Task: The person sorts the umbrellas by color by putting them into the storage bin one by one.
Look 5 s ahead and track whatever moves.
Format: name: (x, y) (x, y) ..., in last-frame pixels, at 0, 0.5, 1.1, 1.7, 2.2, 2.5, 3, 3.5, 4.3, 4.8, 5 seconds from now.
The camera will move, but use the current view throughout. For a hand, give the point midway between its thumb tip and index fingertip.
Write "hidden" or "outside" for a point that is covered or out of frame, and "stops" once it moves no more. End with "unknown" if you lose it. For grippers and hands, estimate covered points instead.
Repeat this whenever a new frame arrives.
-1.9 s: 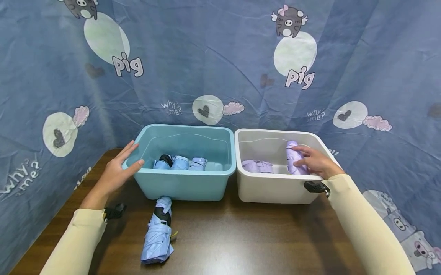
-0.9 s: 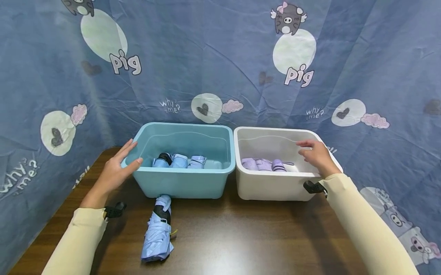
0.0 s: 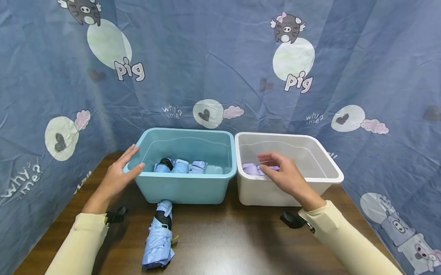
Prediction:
folded light blue umbrella: (160, 235) (160, 235) (160, 235) (160, 235) (158, 234) (159, 234) (162, 234) (169, 234) (179, 237) (187, 235) (190, 234)
right hand: (252, 162) (213, 184) (180, 204) (163, 217) (152, 222) (150, 227) (148, 230) (157, 229) (168, 229) (176, 228) (179, 228)

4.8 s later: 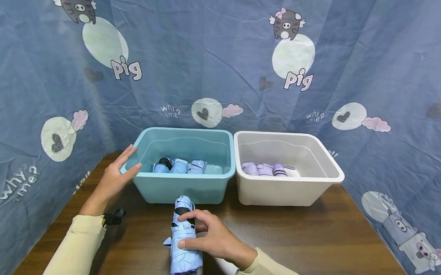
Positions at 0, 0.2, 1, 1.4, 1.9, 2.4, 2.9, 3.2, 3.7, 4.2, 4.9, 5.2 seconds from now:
folded light blue umbrella: (185, 236) (187, 236) (196, 220) (196, 199) (198, 170) (197, 153) (199, 145) (201, 142) (204, 142) (206, 141) (206, 147) (206, 149)
right hand: (173, 229) (176, 229) (184, 215) (185, 192) (186, 164) (187, 143) (190, 135) (193, 133) (196, 132) (197, 132) (197, 138) (198, 139)

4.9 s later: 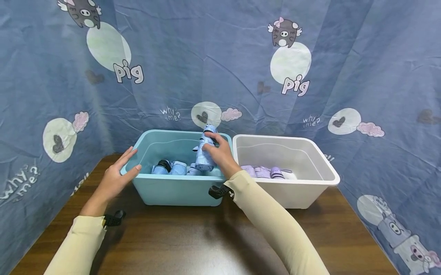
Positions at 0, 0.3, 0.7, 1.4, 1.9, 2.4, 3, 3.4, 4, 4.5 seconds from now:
folded light blue umbrella: (206, 149) (206, 150) (206, 154) (206, 157) (207, 161) (208, 162) stops
right hand: (197, 140) (198, 141) (197, 143) (195, 151) (196, 154) (196, 155) (198, 158) stops

